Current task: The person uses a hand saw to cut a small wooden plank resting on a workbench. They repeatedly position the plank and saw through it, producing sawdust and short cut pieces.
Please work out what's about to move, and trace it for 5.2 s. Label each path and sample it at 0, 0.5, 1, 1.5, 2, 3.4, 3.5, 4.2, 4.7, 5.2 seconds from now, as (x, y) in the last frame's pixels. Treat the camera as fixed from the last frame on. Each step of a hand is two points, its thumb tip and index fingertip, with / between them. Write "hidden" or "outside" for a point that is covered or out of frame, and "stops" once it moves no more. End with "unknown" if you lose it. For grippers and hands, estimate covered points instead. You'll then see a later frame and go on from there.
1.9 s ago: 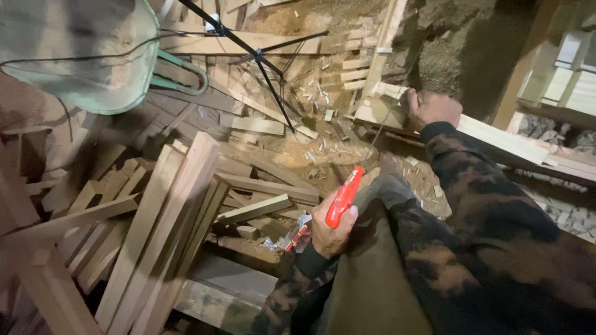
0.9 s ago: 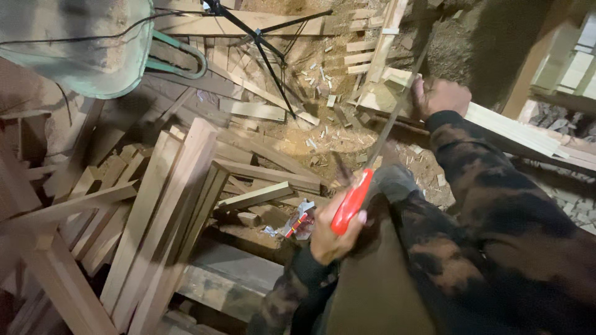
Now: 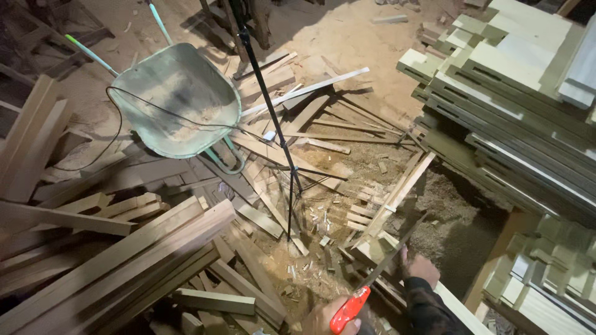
hand saw with red handle: (379, 270) (379, 272) (379, 270) (378, 271) (364, 294) (382, 280) (379, 285) (374, 288) (392, 265) (395, 269)
bundle of thin pale wooden planks: (440, 290) (440, 291) (443, 292) (442, 292) (443, 300) (448, 298) (449, 298) (452, 302) stops
left hand: (354, 324)/(354, 304) (354, 322)/(355, 305) (356, 325)/(352, 312) (356, 326)/(356, 302) outside/(331, 331) outside/(355, 312) outside/(351, 319) outside/(349, 313) (377, 315)/(375, 287) (375, 329)/(372, 296)
right hand: (402, 246)/(414, 263) (402, 247)/(413, 264) (403, 247)/(416, 260) (404, 247)/(415, 263) (403, 256)/(410, 270) (410, 265)/(416, 269) (408, 263)/(415, 265) (402, 268)/(419, 269) stops

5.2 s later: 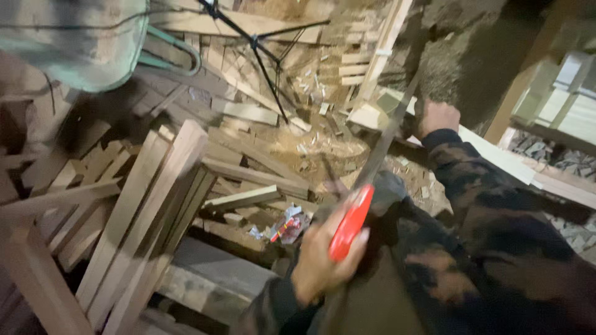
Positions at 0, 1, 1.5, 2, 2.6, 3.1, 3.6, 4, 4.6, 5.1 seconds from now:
hand saw with red handle: (379, 156) (401, 97) (342, 201) (390, 119) (333, 139) (339, 138) (343, 152) (348, 147) (326, 123) (292, 132)
bundle of thin pale wooden planks: (464, 136) (462, 133) (457, 136) (466, 141) (460, 135) (460, 136) (472, 146) (466, 149) (467, 148) (461, 149)
left hand: (362, 237)/(353, 199) (391, 166)/(385, 136) (321, 275)/(318, 238) (382, 174)/(379, 149) (291, 209)/(299, 186) (272, 199)/(294, 204) (268, 202)/(287, 207) (274, 188)/(289, 193) (257, 171)/(272, 191) (240, 183)/(262, 189)
right hand: (408, 115)/(422, 109) (408, 121)/(421, 110) (403, 123)/(419, 108) (405, 122)/(420, 106) (393, 101)/(406, 96) (415, 82)/(423, 69) (408, 127)/(427, 112) (404, 128)/(423, 115) (405, 127)/(424, 117) (422, 144)/(440, 119)

